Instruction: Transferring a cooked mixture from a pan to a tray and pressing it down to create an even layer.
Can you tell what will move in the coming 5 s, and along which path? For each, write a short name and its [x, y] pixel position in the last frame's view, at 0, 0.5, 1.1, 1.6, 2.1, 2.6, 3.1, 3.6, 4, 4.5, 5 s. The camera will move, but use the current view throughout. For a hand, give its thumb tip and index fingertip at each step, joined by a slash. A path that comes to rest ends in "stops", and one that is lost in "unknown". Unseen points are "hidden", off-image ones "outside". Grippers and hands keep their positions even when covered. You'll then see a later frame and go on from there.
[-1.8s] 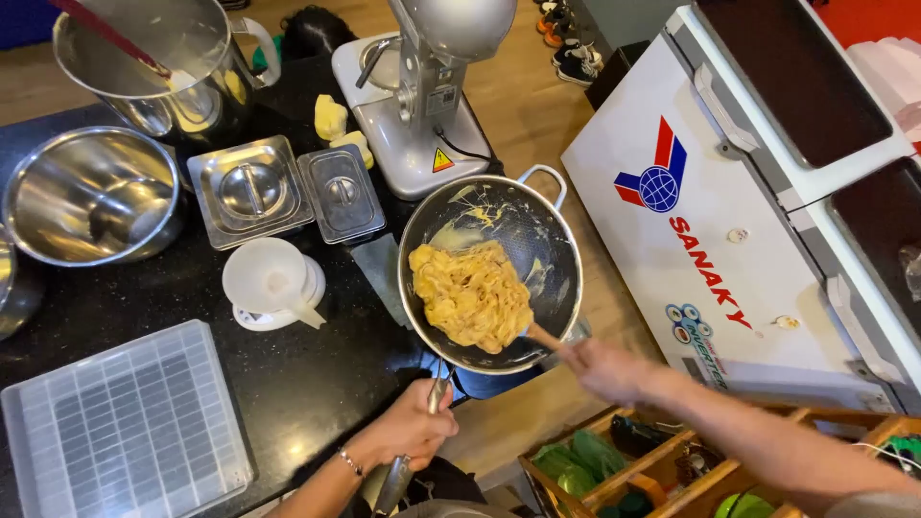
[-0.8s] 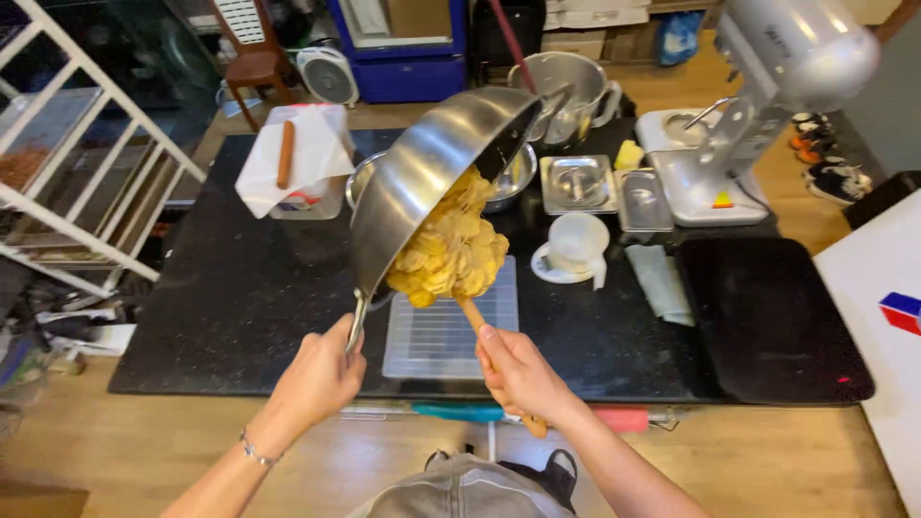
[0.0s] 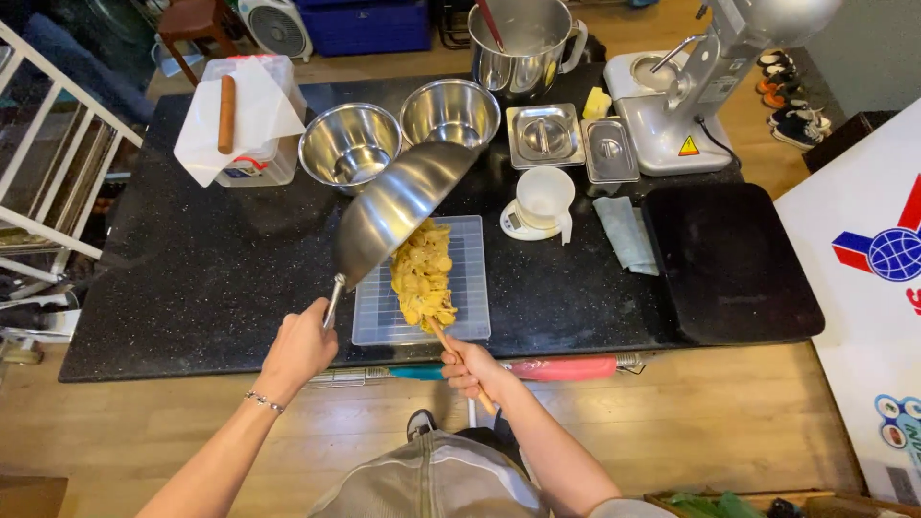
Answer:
steel wok with long handle: [403, 213] [394, 203] [382, 188] [387, 189] [401, 181] [383, 170] [403, 176] [378, 173] [377, 193] [357, 179] [314, 188]
blue spatula with wooden handle: [445, 341] [440, 309] [423, 311] [445, 278] [455, 290] [469, 277] [447, 329] [463, 258] [434, 258] [440, 272] [441, 175]
left hand: [323, 332]/[327, 328] [304, 334]/[309, 326] [304, 333]/[309, 328] [310, 333]/[316, 330] [323, 334]/[327, 329] [311, 333]/[313, 329] [328, 329]/[330, 325] [303, 337]/[303, 336] [305, 359]/[303, 355] [315, 343]/[315, 344] [330, 348]/[326, 346]
right hand: [447, 334]/[452, 359] [445, 304]/[457, 331] [426, 326]/[439, 347] [443, 283]/[451, 304] [460, 311]/[476, 326] [469, 291]/[469, 311] [450, 350]/[467, 356] [478, 278]/[488, 285] [466, 270]/[473, 275] [473, 286]/[469, 283] [482, 205]/[483, 201]

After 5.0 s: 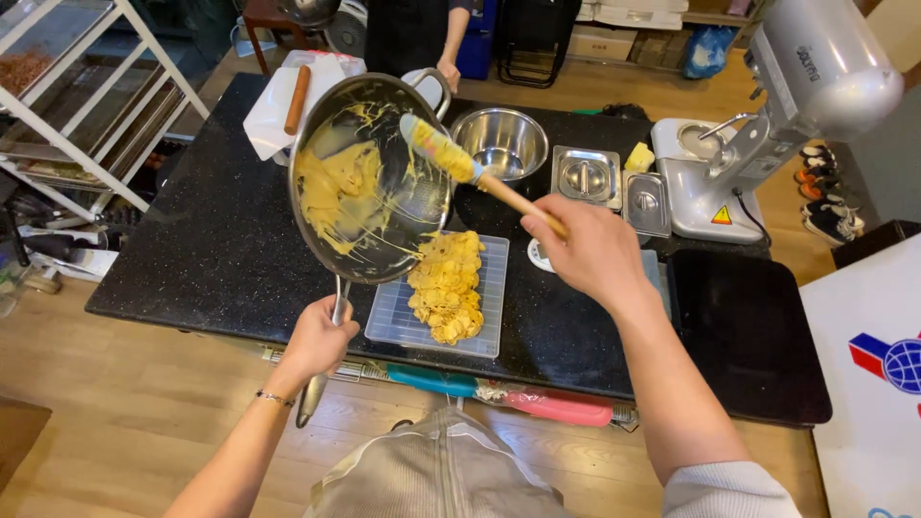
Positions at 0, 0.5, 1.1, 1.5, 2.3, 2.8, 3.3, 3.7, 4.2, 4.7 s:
steel wok with long handle: [371, 178] [337, 202] [384, 180] [408, 196] outside outside outside [919, 208] outside outside
blue spatula with wooden handle: [497, 189] [469, 203] [515, 271] [518, 228] outside [862, 322] [819, 335] [772, 335] [741, 336] [786, 311]
left hand: [351, 330]/[348, 327] [377, 358]/[369, 356] [413, 349]/[409, 345] [429, 360]/[426, 353] [670, 413]/[670, 399] [715, 411]/[713, 397] [714, 361]/[709, 383] [711, 365]/[707, 385] [720, 363]/[716, 385] [716, 360]/[709, 381]
right hand: [529, 223]/[529, 220] [489, 230]/[502, 241] [526, 294]/[537, 316] [532, 265]/[546, 283] outside [883, 348]/[875, 387] [829, 364]/[841, 376] [779, 360]/[782, 375] [749, 346]/[756, 364] [786, 334]/[782, 354]

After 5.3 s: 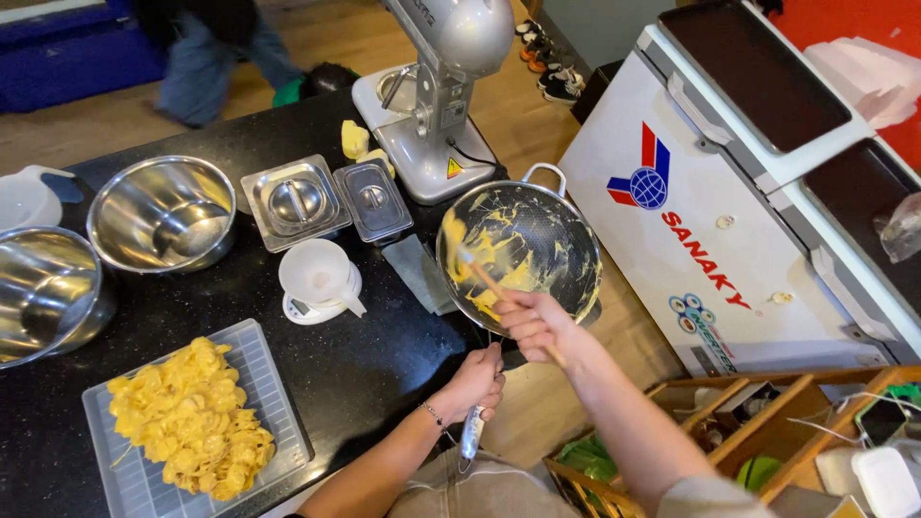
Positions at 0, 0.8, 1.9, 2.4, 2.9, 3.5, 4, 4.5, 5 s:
blue spatula with wooden handle: [492, 285] [743, 193] hidden hidden [430, 46] [243, 402] [219, 487] [305, 425] [216, 504]
left hand: [500, 342]/[500, 370] [495, 349]/[496, 378] [500, 364]/[499, 384] [490, 360]/[489, 379] [419, 410]/[428, 424] [343, 445]/[361, 457] [278, 477]/[276, 486] [281, 510]/[278, 511] [303, 498]/[308, 500]
right hand: [504, 296]/[521, 309] [759, 224]/[779, 273] outside unknown

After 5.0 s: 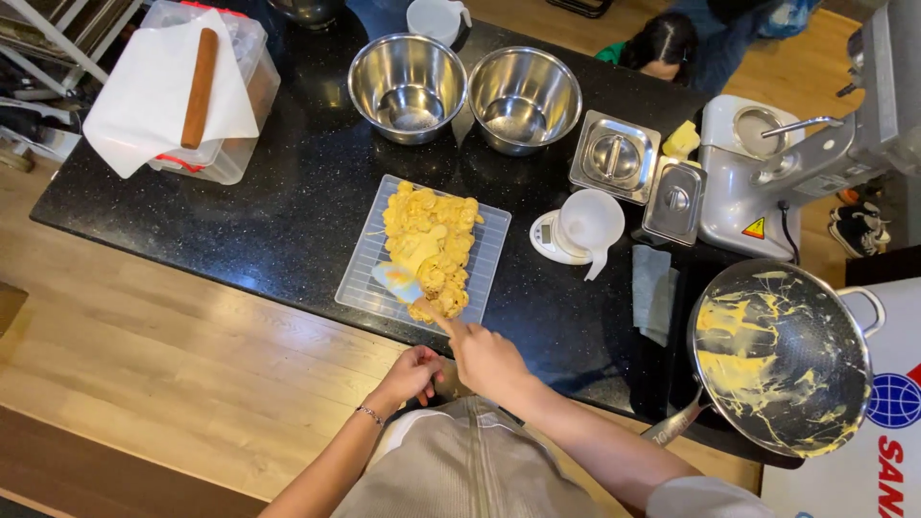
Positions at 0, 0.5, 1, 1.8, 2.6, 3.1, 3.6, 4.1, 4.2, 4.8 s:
steel wok with long handle: [780, 358] [780, 358] [780, 358] [794, 355] [800, 356] [795, 353] [792, 347] [798, 351] [794, 352] [790, 351]
blue spatula with wooden handle: [432, 315] [512, 301] [519, 281] [835, 378] [770, 377] [841, 392] [758, 375] [730, 357] [767, 361] [828, 430]
left hand: [442, 362]/[441, 366] [491, 368]/[485, 372] [523, 363]/[516, 370] [698, 409]/[681, 440] [698, 409]/[679, 436] [692, 406]/[674, 433] [690, 405]/[673, 432] [697, 404]/[677, 427] [691, 402]/[673, 426] [685, 395]/[666, 421]
right hand: [455, 341]/[455, 331] [541, 334]/[511, 337] [539, 302]/[519, 312] [834, 402]/[837, 427] [790, 412]/[788, 427] [847, 408]/[842, 431] [753, 395]/[745, 428] [734, 370]/[736, 389] [771, 383]/[772, 399] [823, 447]/[814, 481]

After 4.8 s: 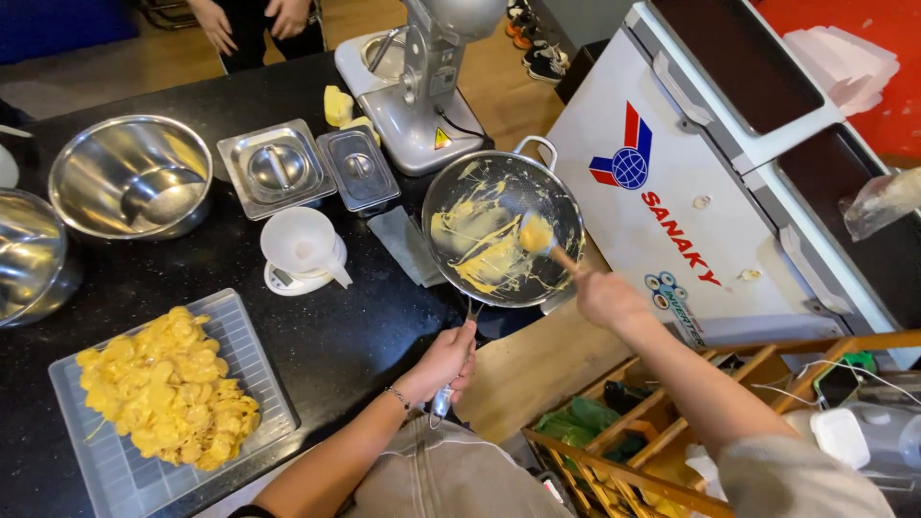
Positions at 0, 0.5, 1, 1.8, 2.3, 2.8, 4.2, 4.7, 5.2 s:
blue spatula with wooden handle: [566, 260] [539, 275] [503, 296] [724, 142] [406, 252] [255, 428] [215, 388] [165, 443] [202, 386]
sticky yellow chunky mixture: [167, 387] [167, 387] [167, 387] [167, 387] [167, 387] [177, 393] [178, 399] [188, 386] [187, 393]
left hand: [471, 321]/[475, 351] [472, 323]/[475, 353] [472, 325]/[475, 354] [477, 320]/[472, 353] [364, 379]/[371, 400] outside/[108, 517] outside outside/[116, 513] outside/[126, 511]
right hand: [568, 277]/[585, 299] [546, 292]/[564, 310] [503, 313]/[523, 342] [731, 177]/[754, 213] [444, 300]/[476, 319] [303, 455]/[298, 428] [255, 410]/[254, 395] [225, 457]/[201, 433] [239, 410]/[240, 390]

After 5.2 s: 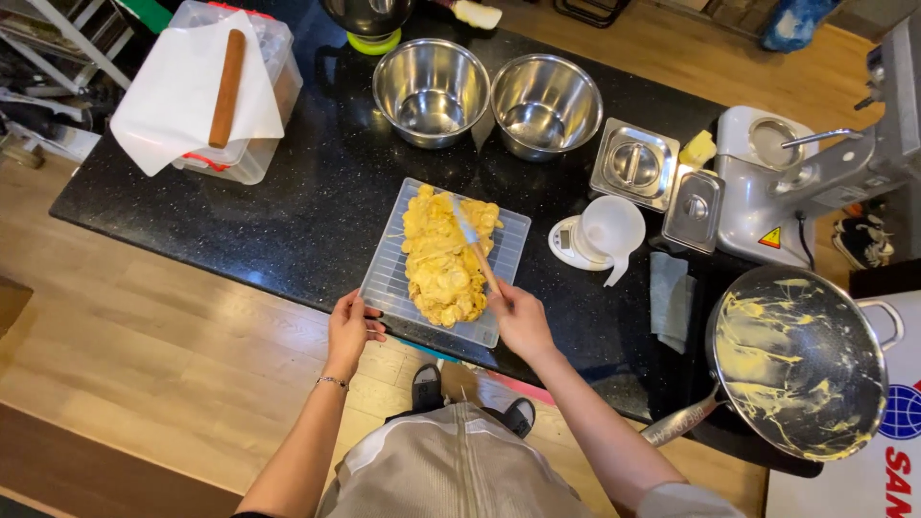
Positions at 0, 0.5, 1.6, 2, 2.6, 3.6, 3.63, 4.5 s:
steel wok with long handle: [799, 364] [799, 364] [799, 364] [799, 364] [806, 355] [809, 347] [808, 347] [812, 354]
blue spatula with wooden handle: [482, 260] [444, 283] [564, 201] [563, 257] [908, 413] [789, 442] [788, 441] [875, 400]
left hand: [356, 297]/[360, 290] [355, 298]/[362, 292] [387, 301]/[387, 299] [467, 333]/[467, 335] [707, 416]/[692, 433] [707, 401]/[697, 434] [707, 401]/[697, 434] [705, 396]/[690, 425]
right hand: [492, 296]/[493, 284] [451, 319]/[454, 295] [583, 265]/[559, 240] [586, 299]/[564, 290] outside [795, 476]/[804, 509] [792, 471]/[799, 507] [870, 425]/[856, 449]

